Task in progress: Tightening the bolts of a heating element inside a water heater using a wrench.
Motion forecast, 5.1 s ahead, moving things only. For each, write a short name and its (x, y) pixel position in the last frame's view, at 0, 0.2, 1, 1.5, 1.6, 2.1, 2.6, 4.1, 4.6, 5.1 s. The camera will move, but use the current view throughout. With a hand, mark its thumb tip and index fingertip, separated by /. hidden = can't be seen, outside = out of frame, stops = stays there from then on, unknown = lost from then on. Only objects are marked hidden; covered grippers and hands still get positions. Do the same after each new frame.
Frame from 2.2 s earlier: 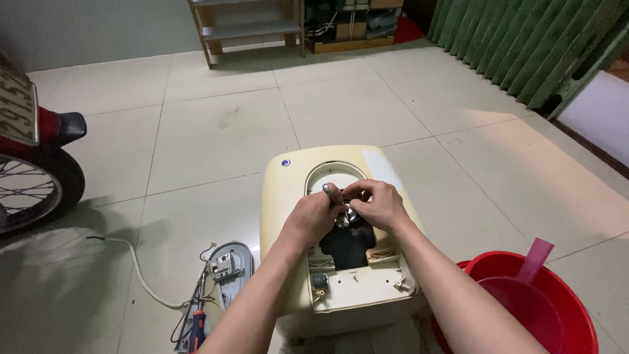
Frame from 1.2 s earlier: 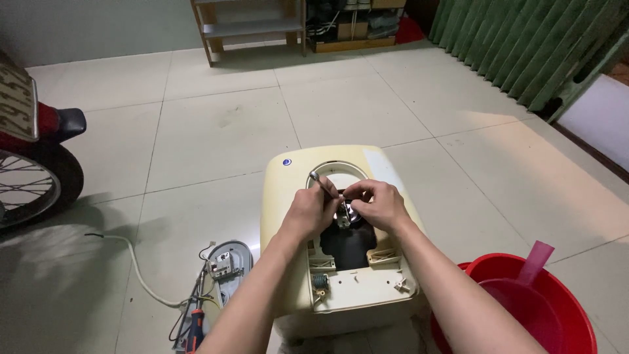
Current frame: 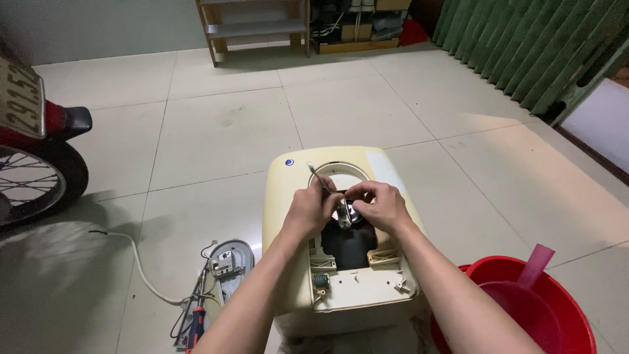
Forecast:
silver combination wrench: (325, 186) (323, 183) (339, 192) (336, 191) (337, 191) (335, 185) (337, 195) (320, 194) (317, 200) (315, 198)
left hand: (340, 196)/(331, 192) (340, 197)/(331, 193) (348, 200)/(335, 202) (342, 203)/(332, 196) (339, 206)/(331, 198) (339, 200)/(330, 187) (341, 207)/(335, 203) (334, 209)/(329, 204) stops
right hand: (359, 205)/(349, 194) (359, 206)/(349, 196) (357, 207)/(349, 198) (355, 212)/(346, 203) (360, 213)/(349, 204) (379, 215)/(369, 199) (357, 218)/(351, 205) (363, 236)/(390, 201) (356, 232)/(355, 216) (356, 231)/(354, 215)

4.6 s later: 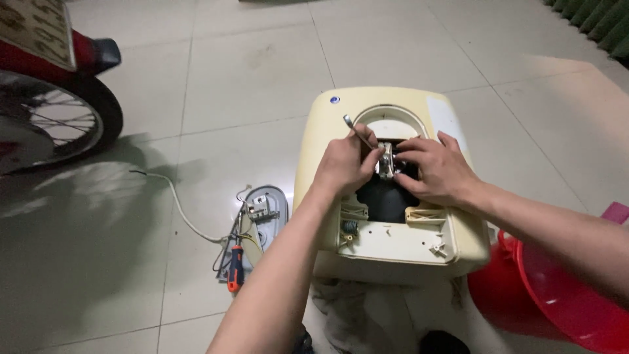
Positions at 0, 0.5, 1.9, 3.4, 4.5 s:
left hand: (380, 151)/(373, 144) (380, 148)/(371, 143) (372, 139)/(363, 139) (374, 148)/(375, 145) (387, 153)/(377, 145)
right hand: (398, 176)/(398, 159) (399, 174)/(397, 158) (387, 162)/(387, 153) (388, 162)/(387, 149) (402, 151)/(391, 144)

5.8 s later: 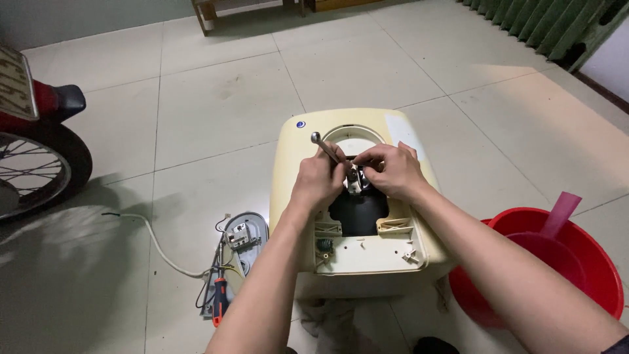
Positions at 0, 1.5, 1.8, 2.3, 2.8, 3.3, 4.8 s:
silver combination wrench: (330, 152) (325, 144) (321, 144) (307, 145) (325, 153) (332, 154) (340, 154)
left hand: (344, 166)/(343, 160) (340, 160)/(337, 152) (342, 156)/(335, 148) (313, 141)/(307, 139) (338, 152)/(330, 150) (336, 160)/(330, 155) (342, 161)/(342, 156)
right hand: (366, 169)/(357, 159) (366, 172)/(359, 161) (364, 172)/(359, 161) (356, 176)/(353, 167) (354, 175)/(354, 170) (354, 170)/(354, 159) (356, 170)/(356, 158)

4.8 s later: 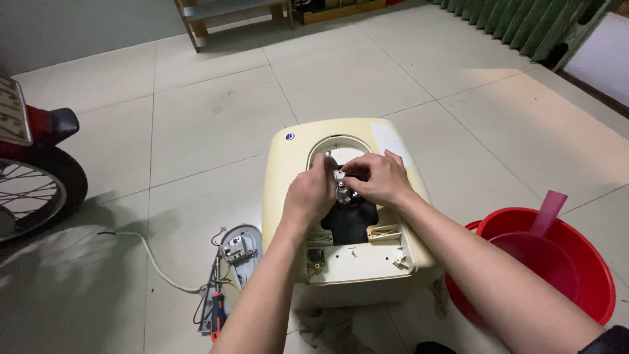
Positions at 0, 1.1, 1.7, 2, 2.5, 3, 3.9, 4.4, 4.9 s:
silver combination wrench: (328, 165) (322, 164) (306, 166) (315, 169) (313, 166) (317, 169) (310, 165) (323, 172) (323, 172)
left hand: (331, 172)/(331, 167) (325, 171)/(324, 164) (318, 158)/(309, 161) (323, 168)/(314, 163) (324, 167)/(317, 162) (330, 166)/(319, 167) (321, 167)/(316, 164) (336, 172)/(326, 172) (334, 175)/(327, 172)
right hand: (345, 179)/(345, 168) (346, 180)/(344, 169) (358, 173)/(345, 169) stops

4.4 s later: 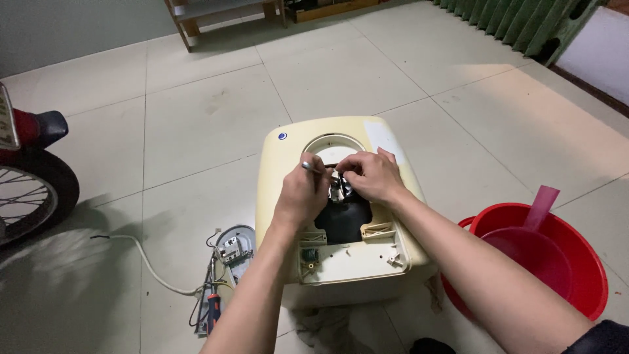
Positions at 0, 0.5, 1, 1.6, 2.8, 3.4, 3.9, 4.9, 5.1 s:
silver combination wrench: (316, 171) (316, 172) (301, 161) (318, 171) (317, 171) (304, 165) (320, 172) (289, 163) (299, 162)
left hand: (329, 171)/(319, 171) (327, 174)/(320, 172) (315, 165)/(310, 163) (330, 168)/(321, 170) (328, 171)/(318, 169) (318, 166)/(313, 165) (331, 172)/(323, 171) (293, 156)/(290, 156) (313, 161)/(307, 160)
right hand: (348, 174)/(339, 169) (348, 174)/(339, 170) (348, 175)/(339, 170) (345, 177)/(338, 171) (343, 182)/(338, 171) (344, 182)/(338, 171) (344, 181)/(338, 171) (337, 186)/(337, 181) (341, 179)/(337, 172)

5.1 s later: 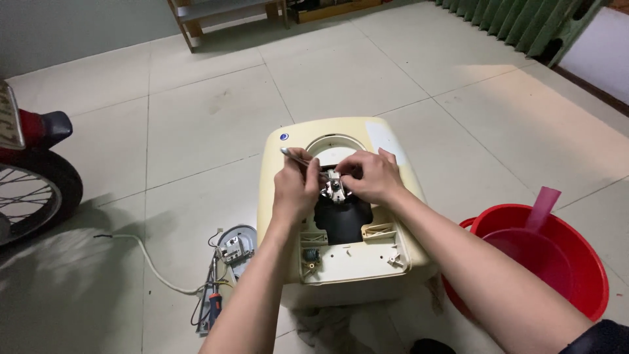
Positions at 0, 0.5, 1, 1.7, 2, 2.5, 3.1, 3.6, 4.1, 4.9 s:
silver combination wrench: (301, 161) (315, 167) (312, 166) (315, 166) (312, 163) (302, 160) (317, 167) (297, 163) (304, 178) (305, 180)
left hand: (315, 160)/(310, 159) (332, 167)/(321, 168) (326, 170)/(320, 170) (334, 177)/(326, 173) (328, 177)/(329, 176) (321, 169)/(321, 164) (333, 179)/(330, 176) (304, 158)/(299, 156) (307, 163)/(312, 162) (308, 165)/(316, 163)
right hand: (343, 178)/(339, 172) (351, 178)/(343, 169) (351, 179)/(343, 171) (349, 180)/(342, 173) (349, 182)/(343, 174) (350, 180)/(343, 173) (348, 180)/(342, 173) (336, 178)/(339, 173) (330, 188)/(340, 175) (328, 189)/(340, 177)

